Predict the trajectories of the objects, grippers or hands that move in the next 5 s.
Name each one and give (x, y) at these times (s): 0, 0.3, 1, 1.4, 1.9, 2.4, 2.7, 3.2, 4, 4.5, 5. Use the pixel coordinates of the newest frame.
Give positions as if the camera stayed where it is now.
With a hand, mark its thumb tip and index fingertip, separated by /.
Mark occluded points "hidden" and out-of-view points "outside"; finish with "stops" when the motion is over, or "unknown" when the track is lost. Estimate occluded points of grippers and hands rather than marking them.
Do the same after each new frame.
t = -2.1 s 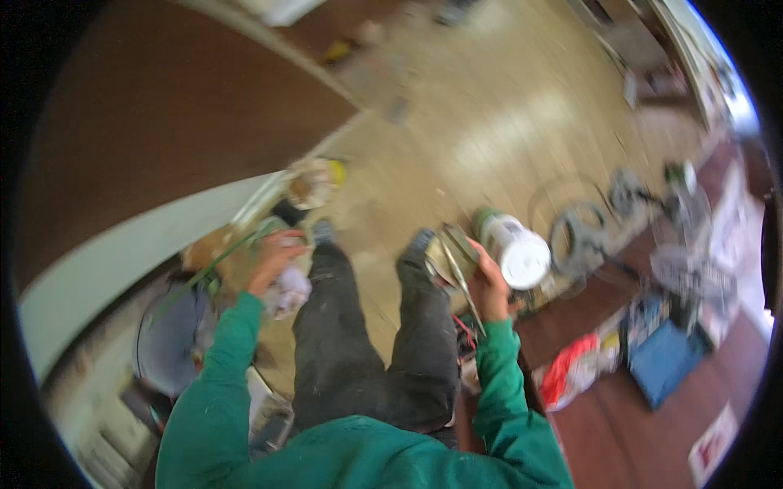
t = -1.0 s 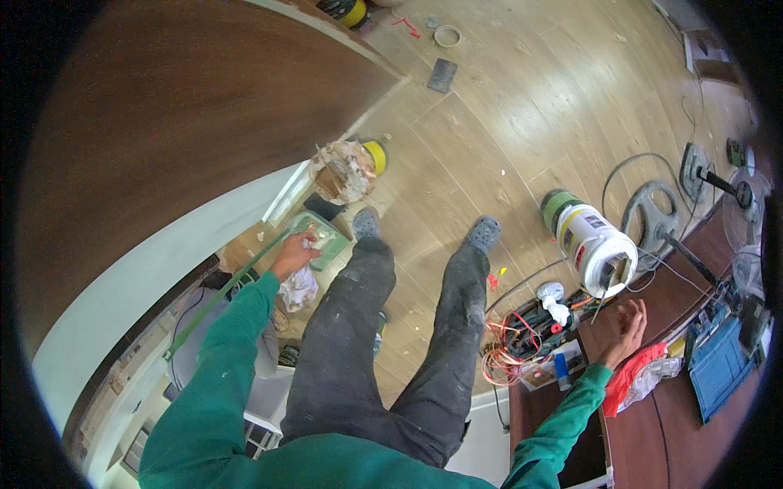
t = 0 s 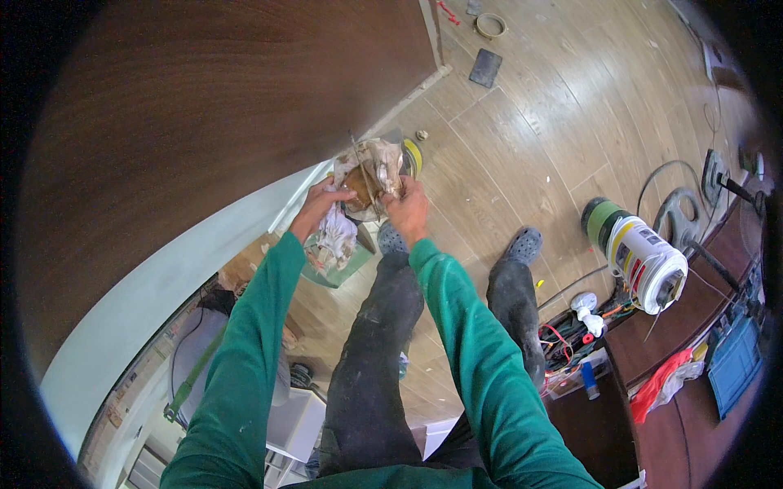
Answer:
crumpled white rag: (330, 238) (332, 240) (327, 237) (338, 231) (347, 229) (358, 225) (353, 225) (347, 225) (336, 261) (580, 231) (672, 226)
small round tin of grey paint: hidden hidden (388, 170) hidden hidden hidden hidden (448, 174) (496, 202) (607, 271) (670, 265)
stained cloth bundle with brown paint tray and brush: (369, 177) (361, 178) (349, 177) (359, 174) (372, 173) (383, 170) (383, 171) (380, 170) (390, 161) stops
left hand: (356, 192)/(341, 179) (351, 190)/(326, 181) (344, 189)/(321, 177) (352, 189)/(326, 177) (363, 188)/(343, 172) (366, 183)/(347, 170) (362, 184)/(348, 174) (357, 184)/(353, 175) (357, 227)/(354, 194) (584, 299)/(631, 243) (652, 277)/(686, 248)
right hand: (386, 194)/(399, 178) (373, 203)/(385, 186) (382, 179)/(397, 172) (397, 171)/(404, 172) (412, 172)/(416, 173) (426, 162)/(428, 166) (425, 163)/(432, 169) (460, 175)/(460, 179) (516, 209)/(511, 214) (621, 278)/(612, 273) (655, 300)/(660, 292)

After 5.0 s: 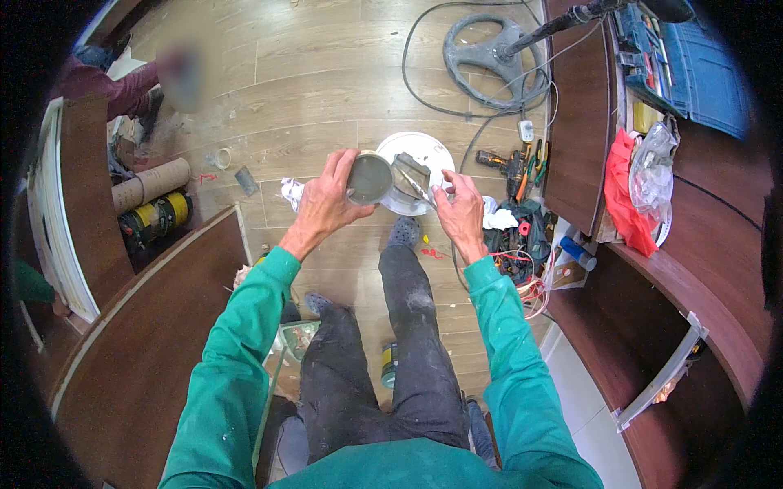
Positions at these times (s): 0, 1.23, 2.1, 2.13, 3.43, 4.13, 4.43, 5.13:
small square paint tray: (411, 175) (409, 177) (406, 182) (406, 182) (394, 186) stops
thin pale paintbrush: (420, 191) (416, 189) (415, 196) (415, 196) (425, 208) stops
crumpled white rag: (292, 192) (293, 177) (290, 185) (289, 187) (285, 335) (276, 316) stops
small round tin of grey paint: (367, 177) (377, 168) (366, 169) (363, 169) (285, 289) (276, 266) (270, 262) (258, 262)
stained cloth bundle with brown paint tray and brush: (242, 278) (242, 278) (242, 278) (242, 278) (242, 278) (255, 291) (256, 288) (264, 287)
left hand: (368, 203)/(357, 150) (366, 196)/(370, 141) (365, 194)/(353, 142) (363, 194)/(349, 142) (265, 316)/(259, 312) (256, 301)/(258, 298) (253, 298)/(257, 294) (256, 300)/(266, 295)
right hand: (436, 188)/(444, 170) (420, 183)/(423, 166) (422, 186)/(424, 171) (424, 185)/(425, 170) (292, 288)/(288, 274) (279, 263)/(279, 251) (272, 260)/(273, 248) (262, 261)/(263, 251)

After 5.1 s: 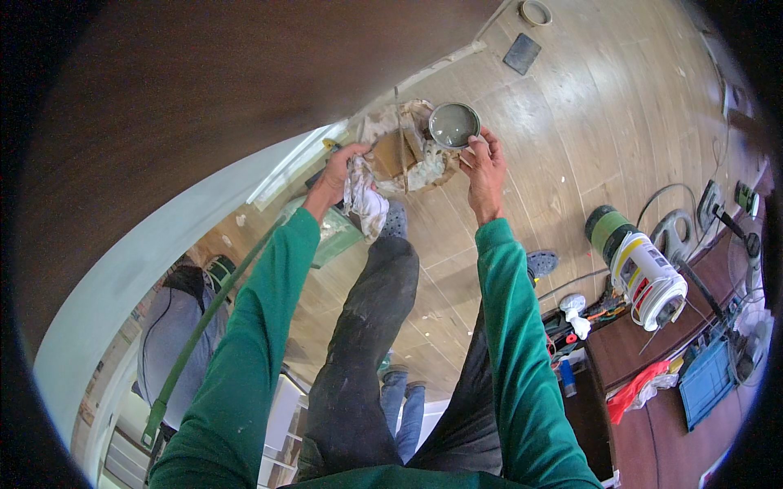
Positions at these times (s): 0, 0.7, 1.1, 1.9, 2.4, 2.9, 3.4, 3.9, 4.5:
crumpled white rag: (365, 199) (363, 208) (357, 198) (354, 225) (380, 220) (434, 230) (431, 204) (421, 209) (365, 197)
small round tin of grey paint: (454, 126) (434, 144) (430, 139) (474, 152) (491, 168) (492, 168) (480, 159) (438, 142) (425, 133)
stained cloth bundle with brown paint tray and brush: (404, 149) (394, 163) (387, 156) (389, 148) stops
left hand: (365, 145)/(377, 153) (361, 156)/(376, 159) (354, 144)/(367, 151) (383, 180)/(338, 149) (406, 170)/(327, 147) (414, 188)/(419, 194) (395, 171)/(407, 171) (391, 173)/(401, 177) (370, 157)/(345, 141)
right hand: (472, 138)/(476, 128) (454, 156)/(457, 143) (452, 151)/(454, 139) (495, 162)/(496, 150) (512, 180)/(512, 167) (513, 180)/(513, 165) (503, 171)/(503, 154) (455, 156)/(459, 145) (443, 147)/(447, 136)

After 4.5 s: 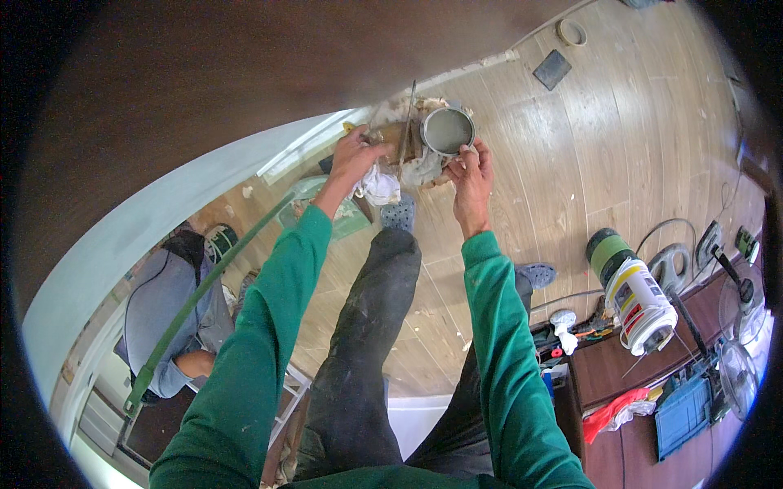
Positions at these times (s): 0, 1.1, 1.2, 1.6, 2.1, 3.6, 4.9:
crumpled white rag: (378, 186) (348, 185) (349, 186) (350, 184) (353, 184) (376, 207) (367, 191)
small round tin of grey paint: (448, 131) (446, 129) (445, 129) (453, 134) (471, 158) (419, 144) hidden
stained cloth bundle with brown paint tray and brush: (404, 141) (405, 132) (405, 131) (410, 132) (420, 131) (384, 133) (419, 138)
left hand: (389, 147)/(365, 127) (437, 178)/(379, 120) (437, 174)/(376, 118) (424, 164)/(365, 114) (430, 161)/(367, 110) (388, 166)/(326, 123) (383, 145)/(376, 126)
right hand: (464, 148)/(469, 138) (463, 146)/(466, 138) (462, 146)/(466, 138) (470, 149)/(473, 140) (486, 173)/(492, 161) (434, 150)/(440, 135) (453, 144)/(451, 139)

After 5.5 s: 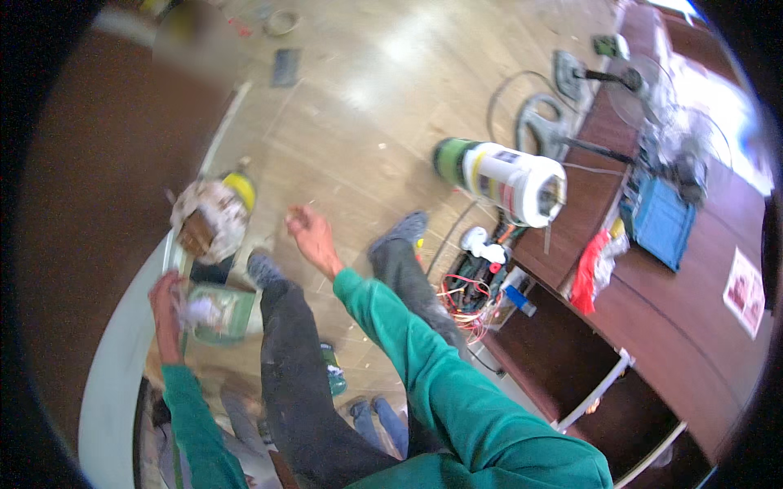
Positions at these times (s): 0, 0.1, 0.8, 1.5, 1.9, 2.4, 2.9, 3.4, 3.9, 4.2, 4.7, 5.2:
small square paint tray: (551, 196) (551, 196) (551, 196) (538, 195) (554, 198) (713, 260) hidden hidden hidden hidden hidden hidden
thin pale paintbrush: (549, 225) (549, 225) (549, 225) (551, 213) (585, 221) (730, 313) hidden hidden hidden hidden hidden hidden
crumpled white rag: (199, 312) (206, 326) (464, 185) (481, 214) (498, 206) (690, 266) hidden hidden hidden hidden hidden hidden
left hand: (175, 274)/(179, 269) (185, 289)/(193, 283) (498, 214)/(503, 180) (512, 215)/(504, 177) (523, 216)/(523, 175) (670, 274)/(693, 219) unknown
right hand: (291, 219)/(295, 208) (327, 232)/(328, 223) (531, 235)/(515, 232) (529, 233)/(520, 228) (552, 223)/(543, 215) (690, 294)/(691, 286) (740, 381)/(747, 370) unknown

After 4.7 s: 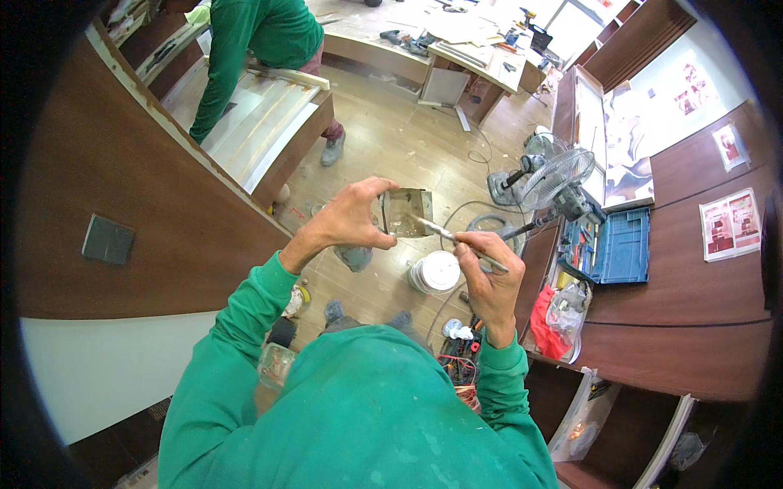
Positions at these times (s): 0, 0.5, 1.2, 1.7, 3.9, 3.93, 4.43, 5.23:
small square paint tray: (407, 213) (415, 220) (425, 214) (426, 212) (435, 198) (435, 199) (439, 204) (436, 228)
thin pale paintbrush: (455, 241) (462, 239) (457, 238) (462, 243) (451, 233) (449, 240) (470, 225) (479, 240)
left hand: (391, 238)/(395, 188) (397, 244)/(402, 194) (409, 238)/(410, 190) (412, 236)/(417, 184) (425, 225)/(414, 175) (424, 226)/(413, 176) (426, 230)/(424, 181) (417, 250)/(428, 202)
right hand: (458, 251)/(456, 239) (463, 244)/(462, 235) (459, 242)/(461, 236) (460, 246)/(461, 242) (466, 231)/(467, 225) (463, 235)/(465, 229) (474, 232)/(475, 221) (489, 245)/(480, 235)

